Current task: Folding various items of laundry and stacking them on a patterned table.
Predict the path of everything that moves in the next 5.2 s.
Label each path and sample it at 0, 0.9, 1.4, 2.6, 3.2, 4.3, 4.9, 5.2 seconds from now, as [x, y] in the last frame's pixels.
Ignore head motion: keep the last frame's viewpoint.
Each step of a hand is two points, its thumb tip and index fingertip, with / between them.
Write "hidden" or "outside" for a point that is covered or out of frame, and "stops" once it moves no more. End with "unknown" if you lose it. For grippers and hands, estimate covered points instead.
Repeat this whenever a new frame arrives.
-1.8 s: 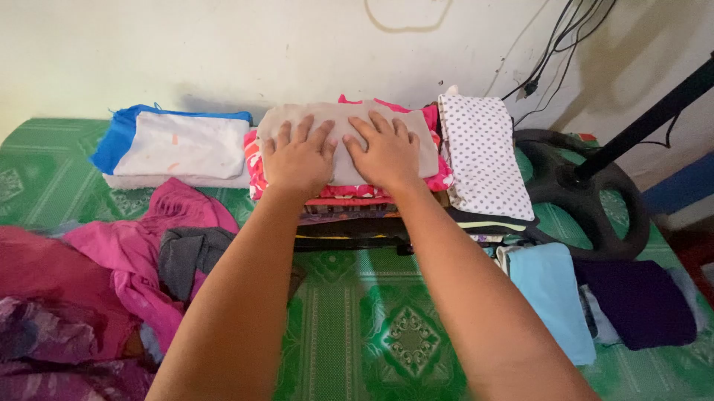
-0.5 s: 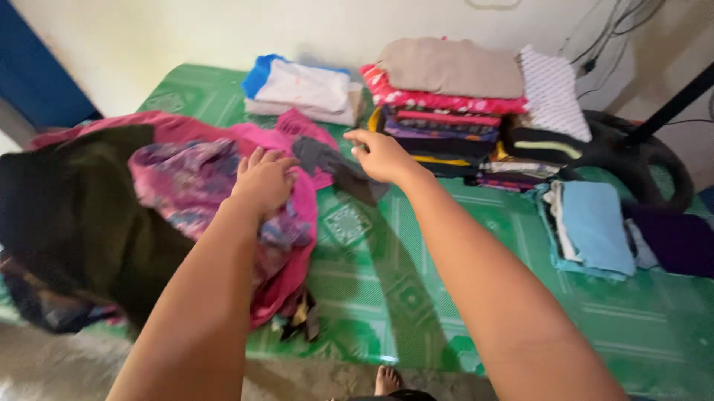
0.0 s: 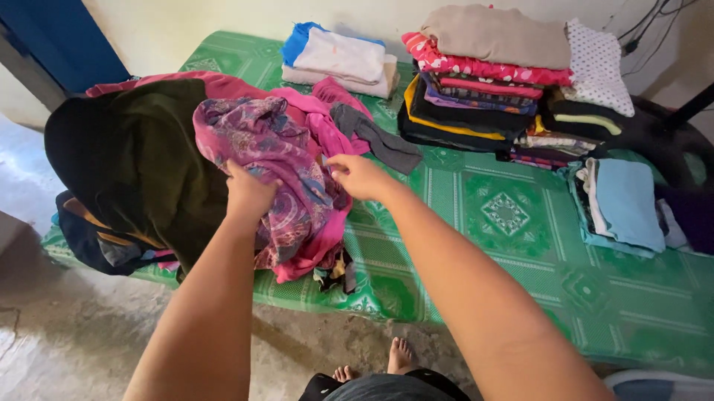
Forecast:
pink paisley shirt: [271, 173] [342, 177] [420, 199] [438, 202] [446, 203] [438, 210] [442, 227] [437, 228]
left hand: [276, 183]/[220, 159] [328, 147]/[315, 99] [348, 122]/[353, 126] [348, 224]/[335, 197] [375, 230]/[379, 198] [334, 166]/[339, 154] [363, 241]/[347, 206] [334, 238]/[326, 223]
right hand: [333, 176]/[326, 163] [392, 168]/[393, 165] [524, 150]/[518, 154] [489, 236]/[502, 220] [456, 251]/[464, 237] [538, 250]/[544, 235] [552, 229]/[550, 230] [536, 235]/[525, 246]

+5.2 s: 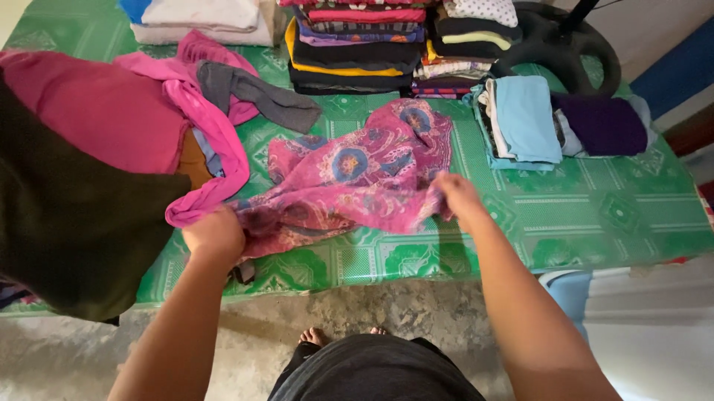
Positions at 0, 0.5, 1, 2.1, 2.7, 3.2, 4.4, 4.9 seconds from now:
pink paisley shirt: [351, 187] [351, 168] [351, 47] [348, 168] [357, 187] [352, 191] [354, 237] [363, 191]
left hand: [235, 230]/[224, 216] [258, 149]/[279, 154] [201, 43]/[199, 14] [281, 262]/[272, 222] [285, 249]/[280, 228] [285, 255]/[292, 217] [235, 181]/[235, 178] [268, 107]/[267, 107]
right hand: [440, 175]/[434, 187] [451, 155]/[433, 158] [568, 43]/[555, 36] [457, 208]/[458, 206] [469, 218]/[469, 223] [423, 228]/[432, 213] [476, 162]/[480, 168] [488, 118]/[483, 125]

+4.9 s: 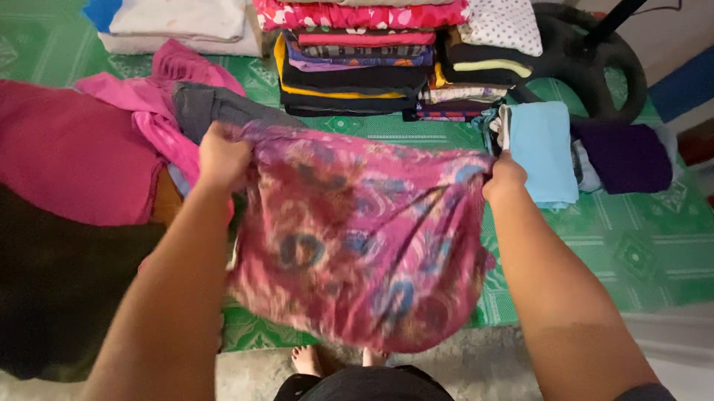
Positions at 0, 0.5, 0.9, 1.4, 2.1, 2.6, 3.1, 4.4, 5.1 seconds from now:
pink paisley shirt: [359, 234] [344, 215] [350, 222] [364, 227] [358, 217] [359, 221] [347, 231] [370, 240] [368, 230]
left hand: [249, 145]/[248, 142] [247, 247]/[234, 229] [262, 284]/[220, 276] [262, 247]/[271, 245] [269, 241]/[271, 233] [242, 223]/[238, 225] [166, 248]/[151, 242] [295, 302]/[272, 256] [300, 195]/[283, 184]
right hand: [501, 149]/[494, 154] [447, 223]/[457, 210] [466, 257]/[491, 253] [458, 257]/[483, 242] [407, 272]/[418, 244] [407, 274]/[419, 245] [408, 274]/[419, 245] [445, 266]/[476, 232] [433, 187]/[443, 168]

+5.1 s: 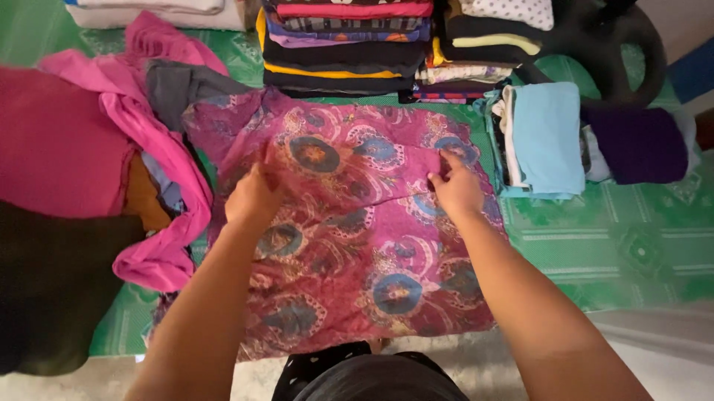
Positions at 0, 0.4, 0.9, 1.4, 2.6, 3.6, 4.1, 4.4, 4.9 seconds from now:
pink paisley shirt: [357, 223] [351, 220] [352, 221] [350, 216] [338, 213] [341, 224] [337, 227] [344, 218] [336, 221]
left hand: [284, 186]/[265, 174] [264, 180]/[255, 164] [288, 189]/[286, 184] [270, 156]/[258, 144] [253, 253]/[230, 232] [213, 325]/[215, 316] [197, 302]/[198, 289] [193, 296]/[184, 286] [218, 316]/[216, 310]
right hand: [427, 176]/[440, 155] [443, 151]/[446, 150] [447, 144]/[445, 147] [451, 135]/[451, 132] [481, 234]/[483, 220] [486, 270]/[485, 274] [499, 266]/[496, 261] [519, 266]/[516, 267] [500, 242]/[501, 249]

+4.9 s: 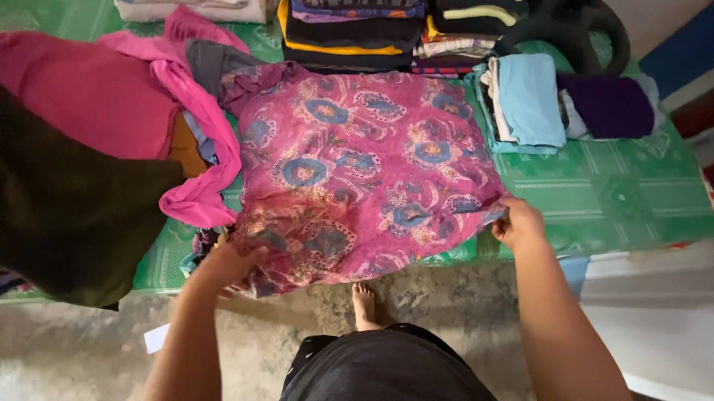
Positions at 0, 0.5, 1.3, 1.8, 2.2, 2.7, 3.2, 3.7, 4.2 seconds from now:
pink paisley shirt: [359, 176] [358, 169] [368, 187] [365, 153] [355, 151] [363, 149] [364, 143] [361, 153] [366, 155]
left hand: [260, 253]/[256, 253] [253, 256]/[205, 246] [226, 260]/[229, 249] [229, 141]/[221, 132] [236, 149]/[235, 141] [248, 179]/[241, 170] [295, 195]/[279, 165] [299, 218]/[283, 187] [298, 136]/[292, 118]
right hand: [502, 197]/[503, 203] [500, 219]/[499, 224] [534, 238]/[534, 239] [520, 151]/[505, 149] [494, 160]/[482, 164] [449, 155]/[452, 150] [425, 171]/[434, 147] [428, 181]/[436, 157] [438, 119]/[435, 112]

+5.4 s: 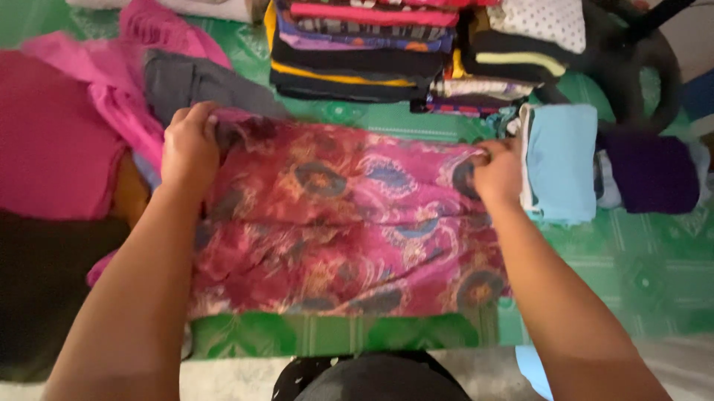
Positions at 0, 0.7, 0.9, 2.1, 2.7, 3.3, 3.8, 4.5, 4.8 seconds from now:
pink paisley shirt: [348, 221] [345, 266] [347, 268] [345, 258] [346, 255] [343, 257] [351, 257] [350, 267] [321, 261]
left hand: [213, 118]/[217, 108] [210, 311]/[203, 295] [195, 287]/[181, 274] [190, 238]/[184, 226] [174, 218]/[167, 219] [267, 271]/[259, 231] [295, 280]/[297, 245] [336, 271]/[334, 244] [350, 263]/[351, 240]
right hand: [477, 159]/[477, 148] [481, 285]/[479, 266] [426, 291]/[419, 273] [259, 266]/[267, 246] [280, 222]/[300, 219] [351, 251]/[354, 230] [473, 261]/[495, 242] [451, 245]/[465, 227] [390, 259]/[396, 231]

